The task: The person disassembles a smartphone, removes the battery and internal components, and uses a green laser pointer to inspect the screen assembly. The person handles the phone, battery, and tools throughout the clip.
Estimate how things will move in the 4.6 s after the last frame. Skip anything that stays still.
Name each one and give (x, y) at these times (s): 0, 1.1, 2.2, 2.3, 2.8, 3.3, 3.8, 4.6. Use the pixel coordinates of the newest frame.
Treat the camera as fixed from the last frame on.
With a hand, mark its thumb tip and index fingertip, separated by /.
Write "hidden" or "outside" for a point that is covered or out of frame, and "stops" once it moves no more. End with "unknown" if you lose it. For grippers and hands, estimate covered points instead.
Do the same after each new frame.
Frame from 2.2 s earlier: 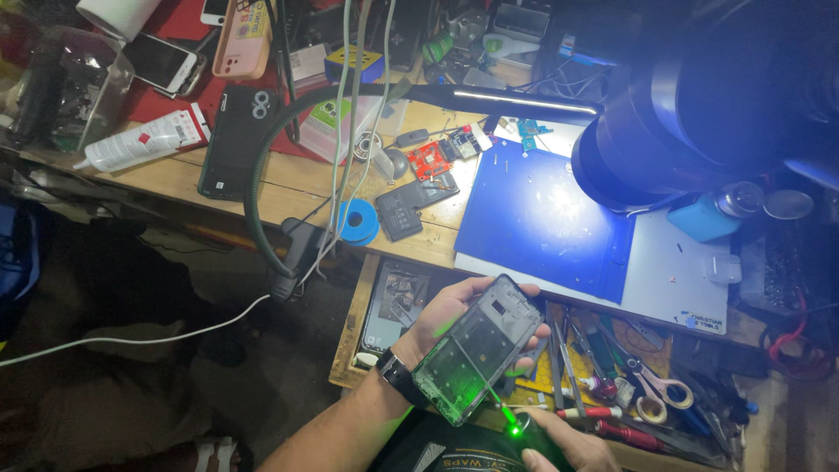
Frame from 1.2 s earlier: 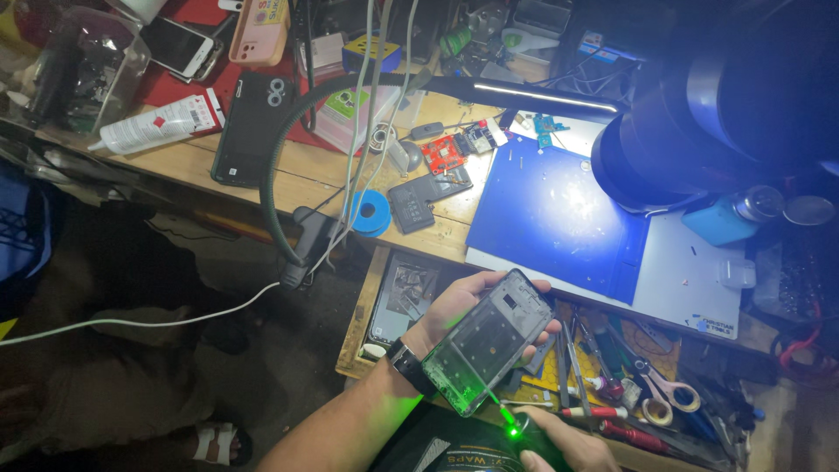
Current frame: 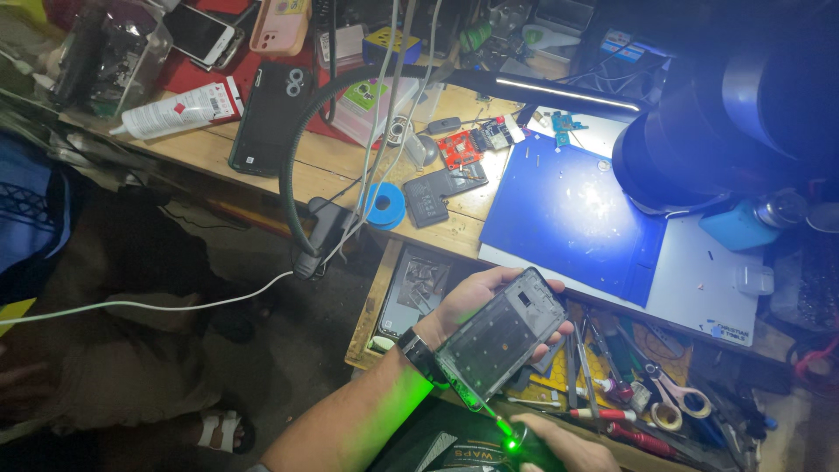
grey phone frame: (501, 338) (498, 337) (496, 339) (497, 338) (498, 341) (515, 352) (514, 360) (513, 360)
black rotary tool with green light: (534, 454) (541, 437) (570, 399) (576, 393) (585, 392) (586, 410) (581, 420) (570, 413)
left hand: (524, 273)/(562, 289) (522, 273)/(561, 288) (516, 273)/(560, 286) (517, 273)/(561, 286) (518, 274)/(562, 286) (515, 268)/(559, 290) (505, 271)/(555, 289) (492, 273)/(548, 283)
right hand: (528, 461)/(517, 412) (534, 444)/(526, 398) (558, 401)/(562, 365) (563, 393)/(570, 359) (571, 385)/(576, 358) (571, 406)/(578, 375) (569, 416)/(579, 384) (556, 408)/(566, 376)

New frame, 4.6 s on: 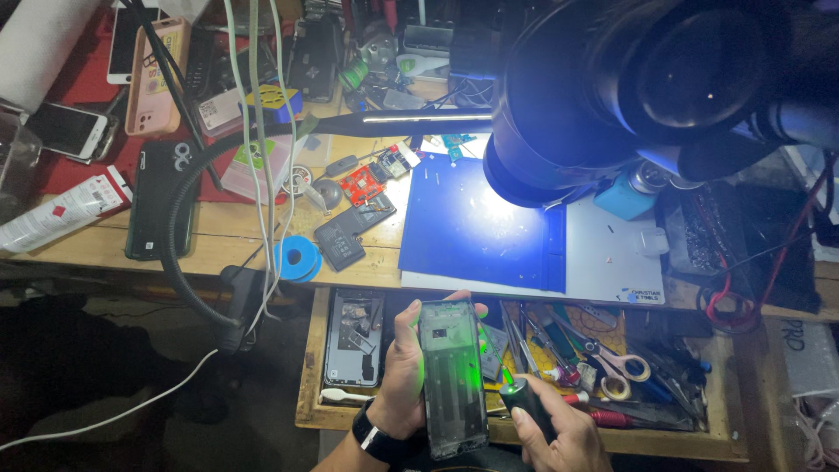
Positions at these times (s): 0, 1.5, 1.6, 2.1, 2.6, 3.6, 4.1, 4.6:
grey phone frame: (452, 378) (446, 372) (446, 372) (456, 365) (474, 399) (483, 379) (491, 344) (493, 344)
black rotary tool with green light: (530, 410) (525, 409) (527, 409) (530, 408) (572, 388) (550, 440) (517, 440) (514, 439)
left hand: (412, 298)/(471, 293) (401, 299)/(455, 287) (399, 299)/(452, 286) (386, 303)/(432, 288) (426, 363)/(442, 334) (437, 368)/(447, 336) (417, 331)/(449, 310) (419, 333)/(455, 312)
right hand: (515, 409)/(520, 374) (511, 408)/(517, 371) (515, 412)/(519, 372) (506, 421)/(513, 375) (545, 389)/(549, 352) (554, 438)/(539, 400) (521, 436)/(505, 410) (512, 435)/(501, 407)

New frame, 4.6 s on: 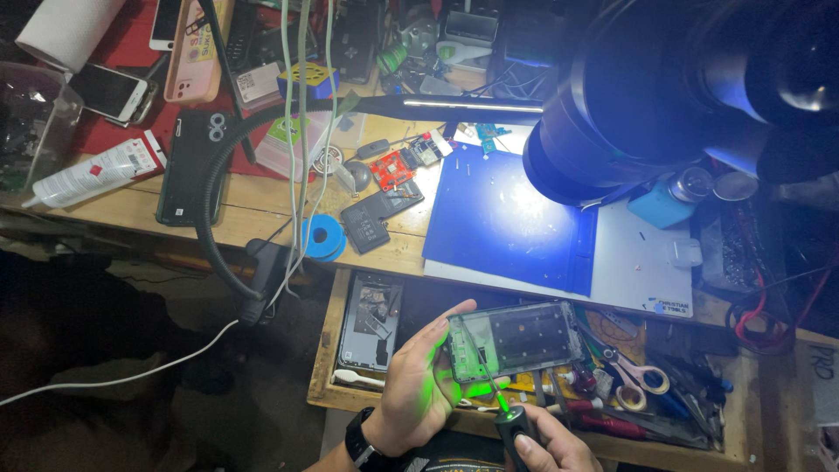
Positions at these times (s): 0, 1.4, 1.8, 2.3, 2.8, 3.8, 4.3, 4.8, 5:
grey phone frame: (513, 341) (513, 346) (514, 347) (510, 338) (500, 323) (489, 288) (492, 291) (497, 305) (500, 311)
black rotary tool with green light: (520, 439) (512, 443) (512, 444) (511, 445) (520, 450) (519, 451) (517, 446) (508, 435) (505, 432)
left hand: (438, 323)/(475, 305) (436, 320)/(476, 309) (437, 319)/(478, 309) (432, 311)/(474, 304) (421, 303)/(462, 290) (410, 290)/(444, 269) (414, 292)/(447, 271) (420, 304)/(455, 284) (423, 309)/(458, 288)
right hand: (519, 435)/(509, 406) (514, 442)/(505, 409) (513, 443)/(505, 410) (512, 448)/(502, 410) (516, 457)/(504, 417) (515, 456)/(506, 415) (513, 451)/(504, 414) (504, 439)/(495, 403) (502, 433)/(492, 398)

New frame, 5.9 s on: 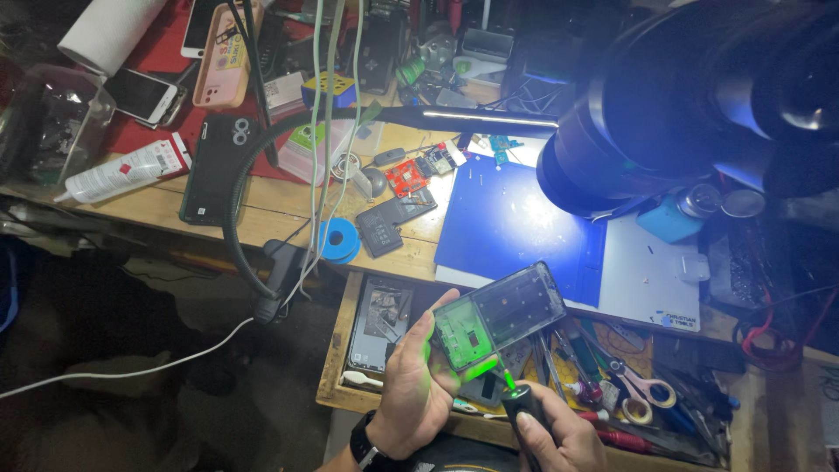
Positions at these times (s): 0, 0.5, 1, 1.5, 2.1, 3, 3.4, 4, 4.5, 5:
grey phone frame: (499, 316) (496, 319) (495, 320) (491, 320) (488, 321) (498, 339) stops
black rotary tool with green light: (528, 418) (523, 417) (545, 403) (555, 395) stops
left hand: (425, 313)/(460, 293) (422, 315)/(457, 297) (421, 316)/(455, 298) (419, 317)/(452, 297) (420, 319)/(450, 302) (475, 368)/(477, 329) (475, 365)/(481, 329) stops
right hand: (520, 421)/(514, 390) (514, 412)/(513, 379) (537, 392)/(533, 362) (548, 379)/(540, 356) (552, 376)/(545, 355) (548, 381)/(545, 359) (543, 383)/(541, 358) (543, 389)/(542, 362) stops

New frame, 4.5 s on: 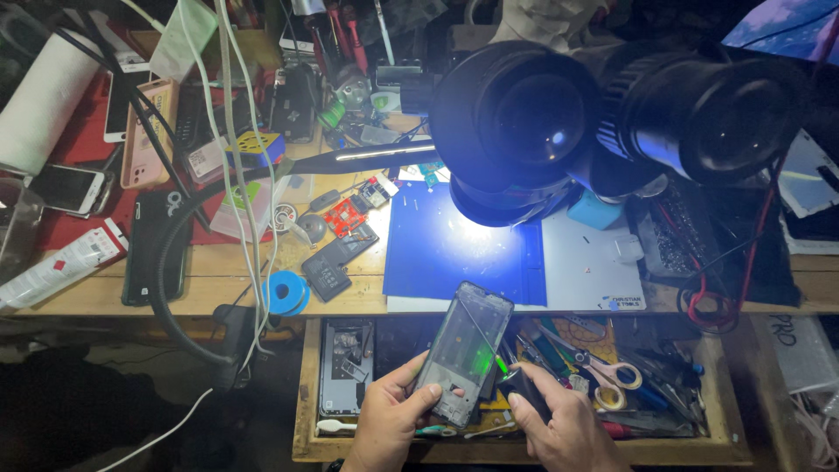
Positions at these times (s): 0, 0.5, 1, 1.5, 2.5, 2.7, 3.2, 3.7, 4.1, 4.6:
grey phone frame: (464, 353) (462, 350) (435, 284) (451, 282) (451, 281) (451, 281) (451, 281) (451, 281) (453, 281) (441, 348)
black rotary tool with green light: (526, 396) (527, 399) (530, 409) (530, 416) hidden hidden (579, 406) (513, 384) (509, 368) (504, 408)
left hand: (439, 387)/(445, 350) (437, 383)/(443, 346) (432, 339)/(423, 298) (460, 342)/(427, 305) outside outside (290, 437)/(281, 439) (341, 416)/(341, 415) (449, 328)/(460, 329) (381, 307)/(430, 285)
right hand: (513, 394)/(512, 366) (516, 397)/(509, 369) (526, 397)/(512, 370) (536, 408)/(506, 385) outside/(515, 432) outside/(520, 430) (559, 421)/(547, 375) (516, 368)/(494, 350) (505, 354)/(492, 327) (505, 405)/(482, 375)

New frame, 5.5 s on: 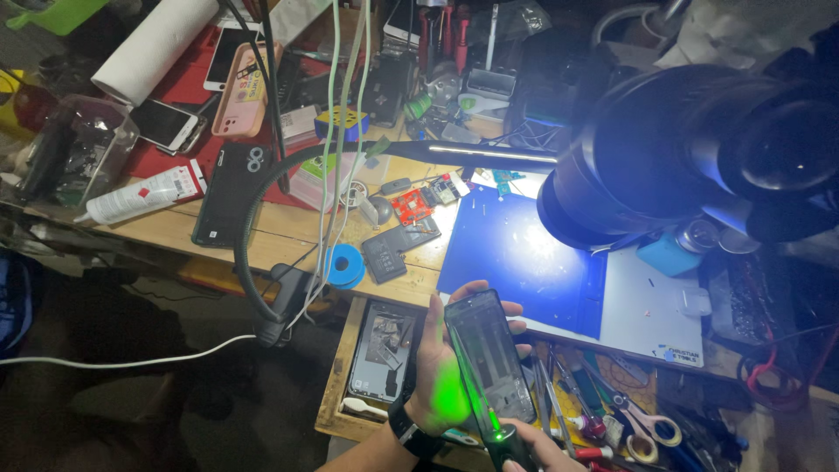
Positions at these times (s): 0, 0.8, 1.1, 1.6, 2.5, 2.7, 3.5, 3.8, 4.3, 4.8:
left hand: (429, 294)/(487, 285) (433, 297)/(486, 287) (435, 298)/(486, 287) (434, 301)/(489, 289) (433, 305)/(501, 295) (433, 305)/(501, 295) (433, 302)/(498, 293) stops

